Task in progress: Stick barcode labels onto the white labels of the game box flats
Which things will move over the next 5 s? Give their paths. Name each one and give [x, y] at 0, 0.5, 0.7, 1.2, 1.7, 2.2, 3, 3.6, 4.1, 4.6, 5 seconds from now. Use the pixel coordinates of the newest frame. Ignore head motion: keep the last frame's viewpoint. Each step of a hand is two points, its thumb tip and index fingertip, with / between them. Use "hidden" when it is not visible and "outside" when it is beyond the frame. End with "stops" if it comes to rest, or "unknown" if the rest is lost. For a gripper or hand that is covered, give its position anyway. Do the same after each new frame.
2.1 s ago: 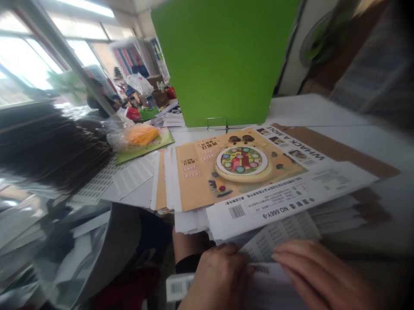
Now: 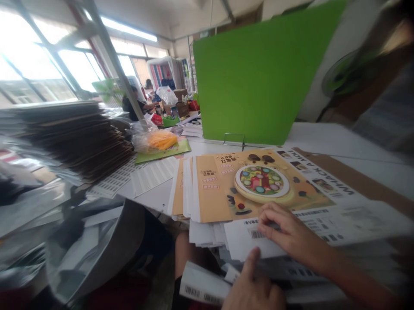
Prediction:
white barcode label strip: [204, 286] [205, 284] [205, 283] [204, 280] [199, 289] [210, 293] [206, 300] stops
sheet of small stickers: [285, 269] [286, 269] [286, 269] [283, 270] [288, 273] [350, 285] [345, 275] [343, 276] [342, 275] [339, 277] [310, 290]
left hand: [288, 300]/[273, 305] [286, 295]/[273, 301] [287, 293]/[275, 297] [285, 286]/[272, 289] [281, 289]/[270, 297] [289, 305]/outside [278, 305]/outside outside outside outside outside
right hand: [260, 223]/[265, 232] [259, 222]/[265, 231] [260, 222]/[264, 230] [259, 228]/[260, 224] [279, 221]/[277, 215] [332, 304]/[309, 292] [318, 286]/[295, 276] outside/[288, 283] [320, 305]/[292, 290] [304, 289]/[296, 297] [325, 292]/[317, 299]

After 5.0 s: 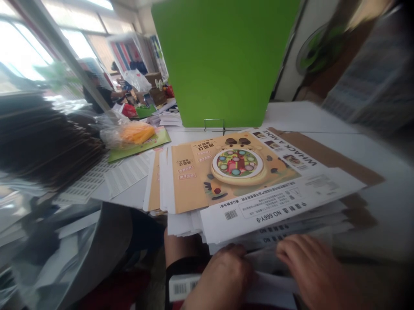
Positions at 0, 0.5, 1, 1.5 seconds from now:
white barcode label strip: [185, 288] [205, 264] [203, 259] [203, 259]
left hand: [251, 280]/[247, 288] [285, 271]/[274, 284] [275, 261]/[269, 275] [273, 263]/[271, 275]
right hand: [289, 256]/[283, 263] [273, 204]/[283, 213] [268, 208]/[276, 214] [268, 207]/[277, 214]

